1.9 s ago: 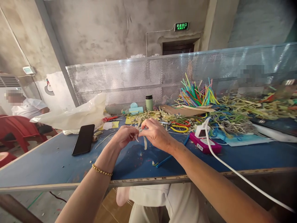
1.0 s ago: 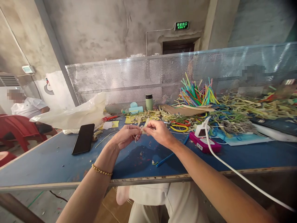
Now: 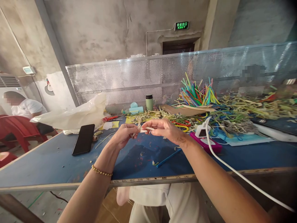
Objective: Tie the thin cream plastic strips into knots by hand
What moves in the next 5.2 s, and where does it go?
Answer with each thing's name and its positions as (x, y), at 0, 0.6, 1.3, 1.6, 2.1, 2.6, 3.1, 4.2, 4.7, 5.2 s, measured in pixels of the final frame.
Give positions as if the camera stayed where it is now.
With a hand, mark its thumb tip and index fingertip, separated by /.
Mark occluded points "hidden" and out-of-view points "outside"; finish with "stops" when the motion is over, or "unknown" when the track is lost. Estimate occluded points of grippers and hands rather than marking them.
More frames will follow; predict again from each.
knotted cream plastic strips: (141, 129) (142, 130) (144, 131) (144, 131) (143, 132) (147, 139) (148, 145) (144, 132) stops
left hand: (141, 131)/(138, 134) (143, 132)/(140, 136) (146, 132)/(142, 137) (146, 132)/(143, 136) (145, 136)/(144, 138) (147, 141)/(144, 143) (149, 147)/(144, 149) (148, 135)/(144, 138) (148, 131)/(144, 139) (146, 128)/(144, 135)
right hand: (151, 133)/(142, 129) (145, 125)/(143, 126) (144, 128)/(145, 130) (144, 128)/(144, 130) (145, 132)/(142, 133) (141, 132)/(142, 133) (139, 129)/(140, 130) (146, 133)/(147, 133) (146, 134)/(147, 134) (145, 130)/(145, 129)

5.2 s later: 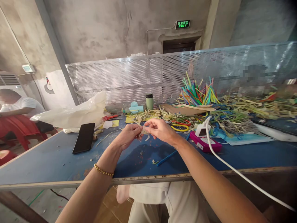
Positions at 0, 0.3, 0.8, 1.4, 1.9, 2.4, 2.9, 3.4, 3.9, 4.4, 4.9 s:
knotted cream plastic strips: (144, 131) (145, 131) (145, 131) (144, 131) (139, 121) (139, 121) (139, 123) (146, 128) (143, 126) (142, 126) (144, 128)
left hand: (146, 127)/(144, 134) (146, 128)/(144, 135) (146, 127)/(146, 132) (148, 129)/(146, 134) (142, 122)/(142, 126) (141, 122)/(138, 125) (139, 121)/(136, 124) (148, 129)/(144, 133) (144, 127)/(141, 129) (142, 128)/(139, 131) (145, 126)/(144, 132)
right hand: (145, 129)/(145, 128) (147, 127)/(147, 129) (148, 126)/(148, 128) (146, 127)/(146, 129) (141, 126)/(145, 132) (143, 130)/(144, 134) (143, 129)/(147, 135) (145, 124)/(147, 127) (144, 128)/(145, 129) (145, 127)/(146, 131) (145, 124)/(148, 128)

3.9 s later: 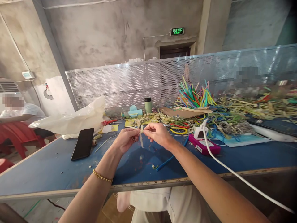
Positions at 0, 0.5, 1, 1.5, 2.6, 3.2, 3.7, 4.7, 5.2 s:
left hand: (142, 131)/(140, 134) (141, 132)/(138, 135) (144, 130)/(143, 136) (147, 134)/(146, 138) (145, 130)/(141, 132) (144, 130)/(142, 133) (145, 129)/(139, 131) (142, 126)/(139, 132) (140, 125)/(138, 131)
right hand: (143, 132)/(144, 133) (143, 131)/(145, 135) (143, 128)/(147, 132) (145, 126)/(148, 130) (146, 124)/(149, 128) (146, 123)/(149, 128) (147, 123)/(149, 127) (142, 129)/(146, 137) (144, 125)/(146, 134)

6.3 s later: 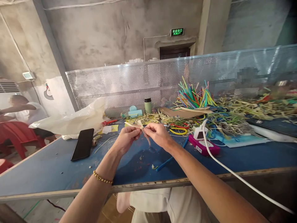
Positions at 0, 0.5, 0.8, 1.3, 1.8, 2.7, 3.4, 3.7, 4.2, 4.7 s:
knotted cream plastic strips: (141, 126) (146, 135) (145, 133) (147, 135) (147, 135) (142, 132) stops
left hand: (143, 130)/(142, 134) (148, 137)/(145, 143) (149, 133)/(149, 134) (150, 138)/(150, 141) (148, 137)/(150, 140) (145, 133)/(145, 136) (144, 131)/(142, 136) (144, 131)/(142, 135) (144, 130)/(142, 136) (145, 132)/(144, 137)

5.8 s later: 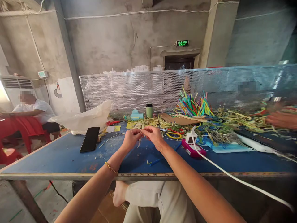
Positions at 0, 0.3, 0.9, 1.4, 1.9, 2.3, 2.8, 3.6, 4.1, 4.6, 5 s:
left hand: (144, 133)/(143, 136) (142, 131)/(142, 134) (141, 132)/(140, 132) (142, 131)/(141, 133) (142, 131)/(141, 133) (137, 126)/(140, 129) (142, 129)/(142, 130) (144, 131)/(142, 136) (142, 130)/(144, 133) (144, 135)/(144, 136) (144, 135)/(143, 138)

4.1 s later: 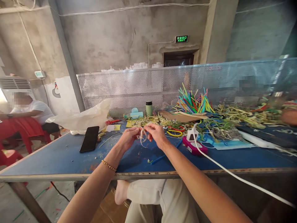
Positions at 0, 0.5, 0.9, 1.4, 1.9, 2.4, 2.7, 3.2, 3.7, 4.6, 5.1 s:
left hand: (142, 128)/(144, 132) (144, 134)/(144, 135) (145, 134)/(144, 137) (145, 133)/(145, 136) (143, 132)/(143, 134) (145, 135)/(146, 136) (145, 133)/(144, 139) (143, 131)/(142, 135) stops

